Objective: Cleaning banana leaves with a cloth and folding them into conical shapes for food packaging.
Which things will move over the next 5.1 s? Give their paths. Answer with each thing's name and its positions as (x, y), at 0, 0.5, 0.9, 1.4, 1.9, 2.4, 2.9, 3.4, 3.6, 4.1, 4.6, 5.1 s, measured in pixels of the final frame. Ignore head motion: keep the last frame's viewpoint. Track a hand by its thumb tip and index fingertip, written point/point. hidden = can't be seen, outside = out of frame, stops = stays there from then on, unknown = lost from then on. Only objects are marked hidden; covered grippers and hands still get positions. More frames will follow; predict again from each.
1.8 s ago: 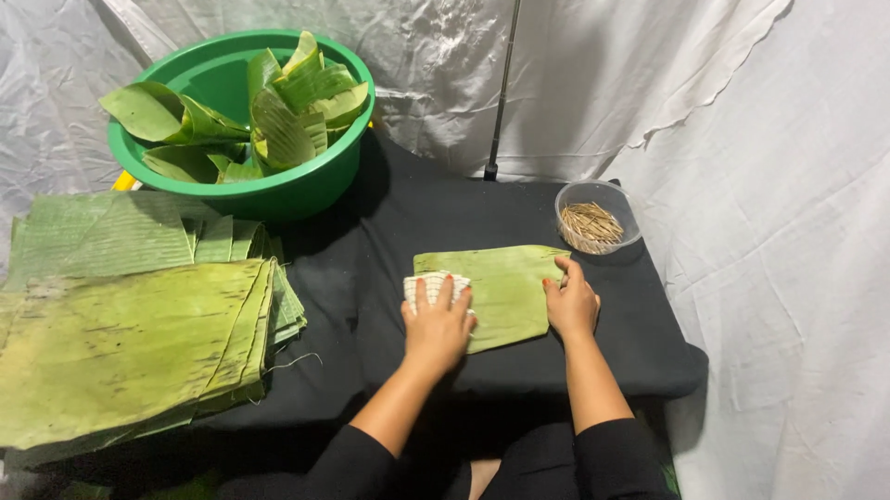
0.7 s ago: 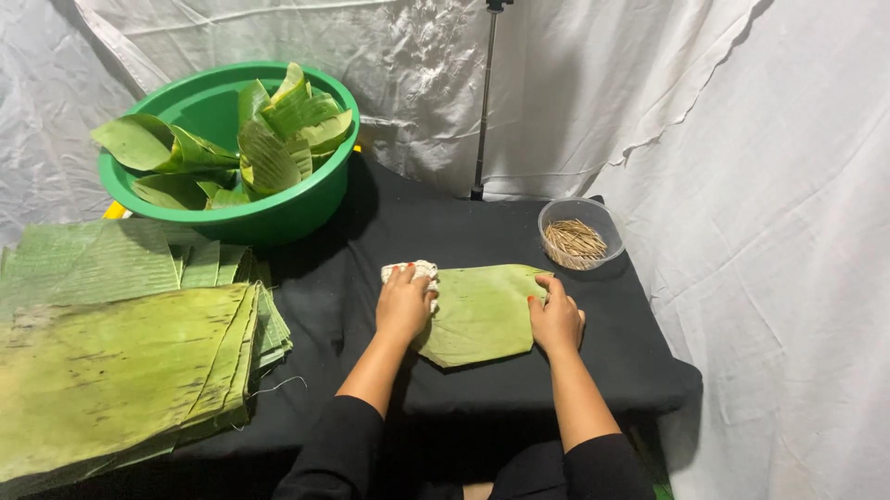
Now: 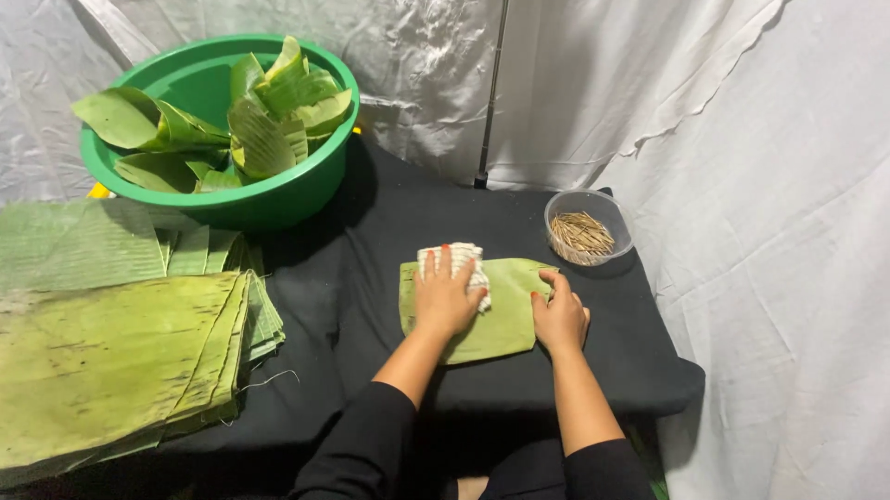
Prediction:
white checkered cloth: (453, 272) (453, 267) (465, 309) (431, 286) (472, 330) (404, 304) (468, 299) (432, 265) (487, 282) (423, 265) (486, 320) (428, 316)
left hand: (485, 290)/(471, 265) (466, 275)/(456, 256) (499, 331)/(485, 299) (451, 297)/(442, 281) (500, 352)/(490, 322) (425, 318)/(414, 297) (497, 320)/(494, 295) (450, 283)/(449, 264) (507, 295)/(506, 277) (440, 281)/(438, 259) (503, 342)/(501, 315) (444, 337)/(438, 312)

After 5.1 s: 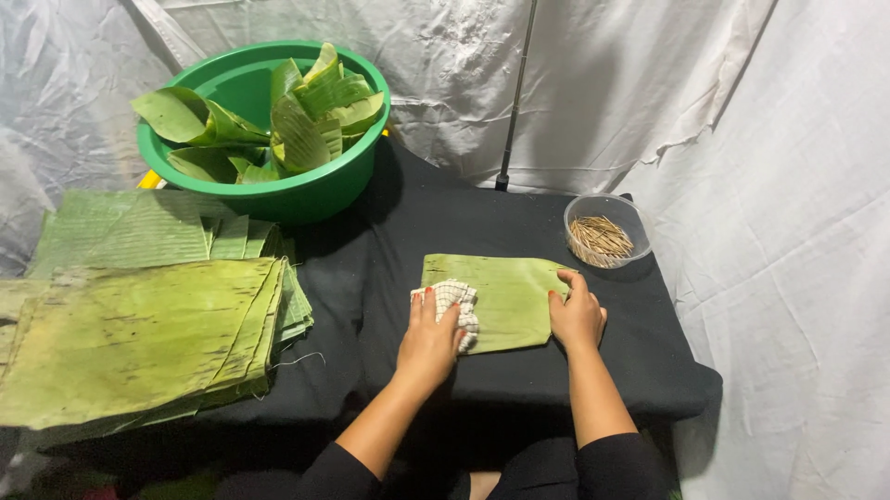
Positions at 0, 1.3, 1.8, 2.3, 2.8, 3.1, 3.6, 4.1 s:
white checkered cloth: (446, 310) (356, 283) (356, 283) (356, 283) (356, 283) (356, 283) (356, 277) (358, 268)
cut banana leaf piece: (496, 303) (491, 300) (489, 300) (501, 310) (500, 284) (492, 291) stops
left hand: (462, 331)/(457, 307) (446, 338)/(446, 334) (440, 337)/(444, 319) (428, 316)/(434, 306) (436, 280)/(434, 278) (431, 285)/(427, 282) (397, 298)/(379, 264) (368, 290)/(372, 257)
right hand: (552, 294)/(559, 278) (550, 337)/(544, 315) (542, 335)/(535, 330) (576, 307)/(573, 303) (551, 256)/(550, 251) (551, 277)/(544, 259) (570, 322)/(582, 305) (582, 325)/(584, 308)

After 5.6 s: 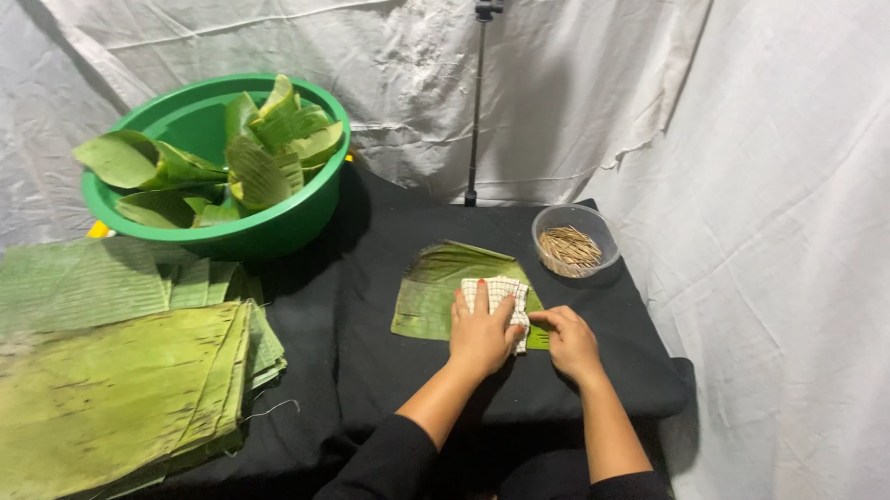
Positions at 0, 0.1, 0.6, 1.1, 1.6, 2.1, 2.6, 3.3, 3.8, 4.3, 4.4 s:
white checkered cloth: (495, 308) (493, 303) (408, 281) (465, 279) (426, 257) (418, 300) (470, 326) (477, 322) (496, 290) (514, 302) (518, 301)
left hand: (522, 329)/(512, 298) (523, 326)/(513, 296) (431, 292)/(421, 276) (487, 296)/(479, 275) (436, 268)/(433, 257) (449, 322)/(431, 295) (501, 335)/(486, 318) (417, 338)/(402, 300) stops
right hand: (555, 332)/(530, 318) (554, 333)/(528, 319) (554, 336)/(527, 321) (550, 338)/(525, 327) (546, 338)/(527, 326) (543, 334)/(527, 322) (543, 335)/(528, 319) (454, 331)/(445, 308) (495, 309)/(470, 282) (502, 307)/(490, 287) (506, 303)/(494, 287)

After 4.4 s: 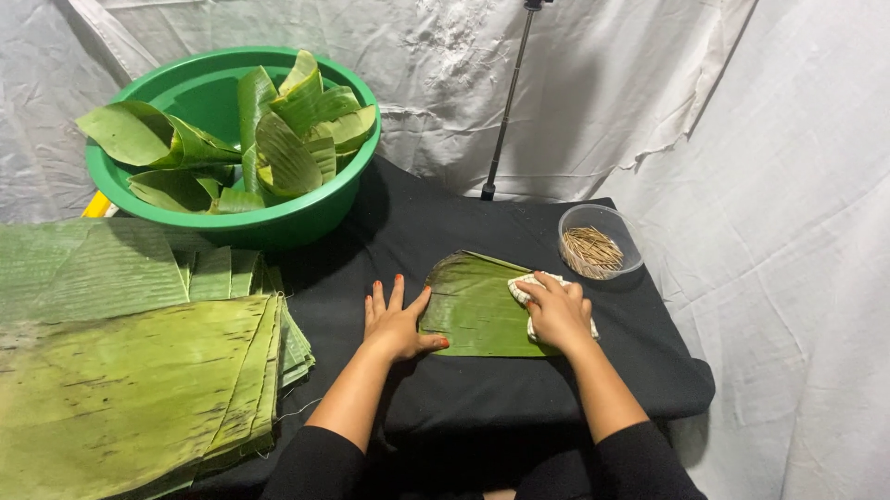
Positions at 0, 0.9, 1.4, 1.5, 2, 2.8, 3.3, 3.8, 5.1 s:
white checkered cloth: (549, 303) (507, 258) (535, 276) (536, 278) (528, 311) (518, 335) (652, 331) (667, 353) (667, 353)
left hand: (446, 342)/(426, 291) (447, 342)/(425, 292) (447, 341)/(425, 291) (448, 342)/(426, 291) (447, 342)/(425, 292) (446, 340)/(425, 291) (447, 357)/(436, 291) (432, 357)/(432, 341) (423, 346)/(436, 317)
right hand: (532, 304)/(519, 287) (490, 260)/(485, 245) (518, 278)/(511, 261) (519, 278)/(513, 263) (515, 316)/(506, 294) (511, 345)/(493, 321) (633, 336)/(627, 306) (592, 360)/(589, 334) (592, 355)/(590, 355)

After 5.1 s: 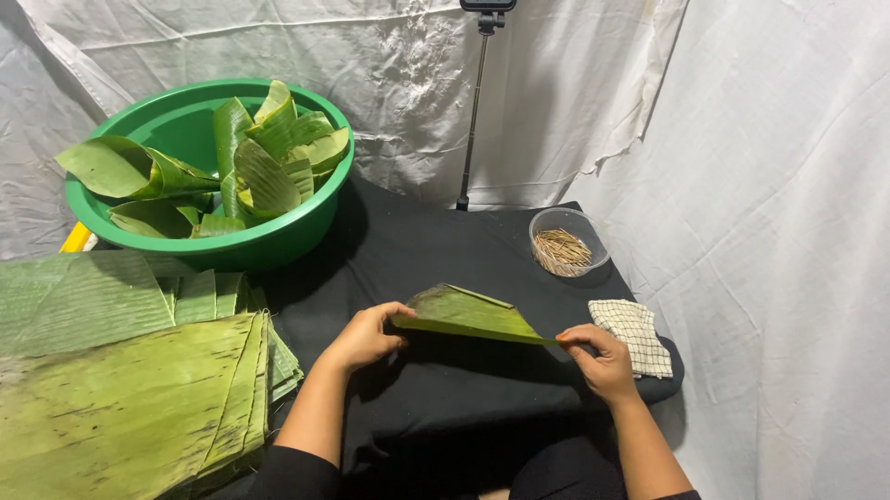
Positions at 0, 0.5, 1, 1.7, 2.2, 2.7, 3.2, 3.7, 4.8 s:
cut banana leaf piece: (470, 315) (481, 311) (480, 317) (479, 315) (471, 303) (472, 300) (464, 300) (470, 295) (459, 303)
left hand: (403, 348)/(415, 319) (414, 309)/(416, 297) (416, 305)/(399, 291) (439, 352)/(438, 300) (416, 324)/(413, 284) (437, 331)/(406, 280) (422, 333)/(429, 307) (433, 333)/(442, 327) (414, 332)/(414, 334)
right hand: (562, 343)/(560, 342) (570, 298)/(575, 290) (544, 282)/(549, 275) (539, 298)/(544, 286) (503, 323)/(499, 304) (500, 319)/(497, 303) (492, 328)/(498, 298) (495, 327)/(495, 326) (489, 340)/(484, 342)

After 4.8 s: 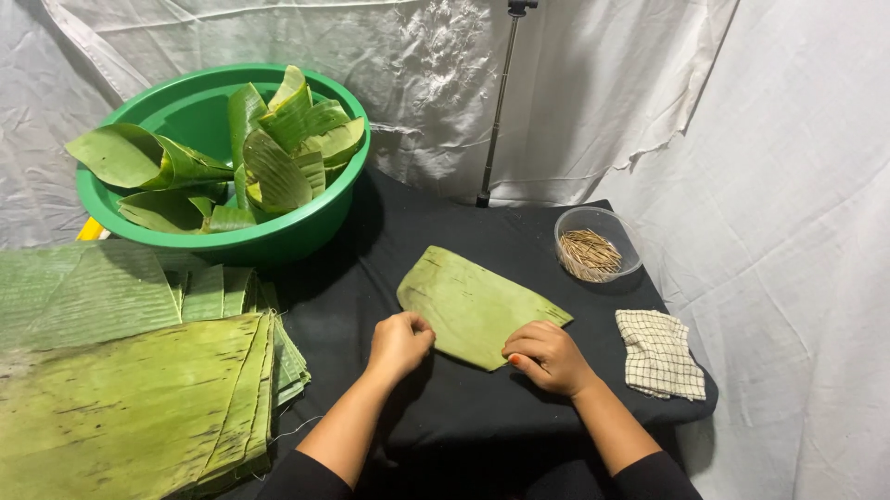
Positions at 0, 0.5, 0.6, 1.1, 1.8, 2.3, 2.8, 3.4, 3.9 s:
cut banana leaf piece: (478, 308) (472, 301) (469, 300) (467, 313) (475, 319) (470, 320) (472, 322) (469, 321) (469, 328)
left hand: (430, 337)/(429, 339) (428, 317)/(387, 287) (432, 315)/(404, 296) (409, 315)/(406, 291) (423, 331)/(416, 289) (417, 335)/(415, 332) (433, 344)/(420, 343) (425, 328)/(418, 334) (422, 328)/(417, 317)
right hand: (509, 354)/(503, 354) (515, 346)/(502, 338) (516, 348)/(500, 336) (517, 339)/(506, 334) (517, 336)/(505, 319) (515, 334)/(507, 318) (491, 350)/(497, 315) (489, 349)/(496, 313) (492, 361)/(491, 318)

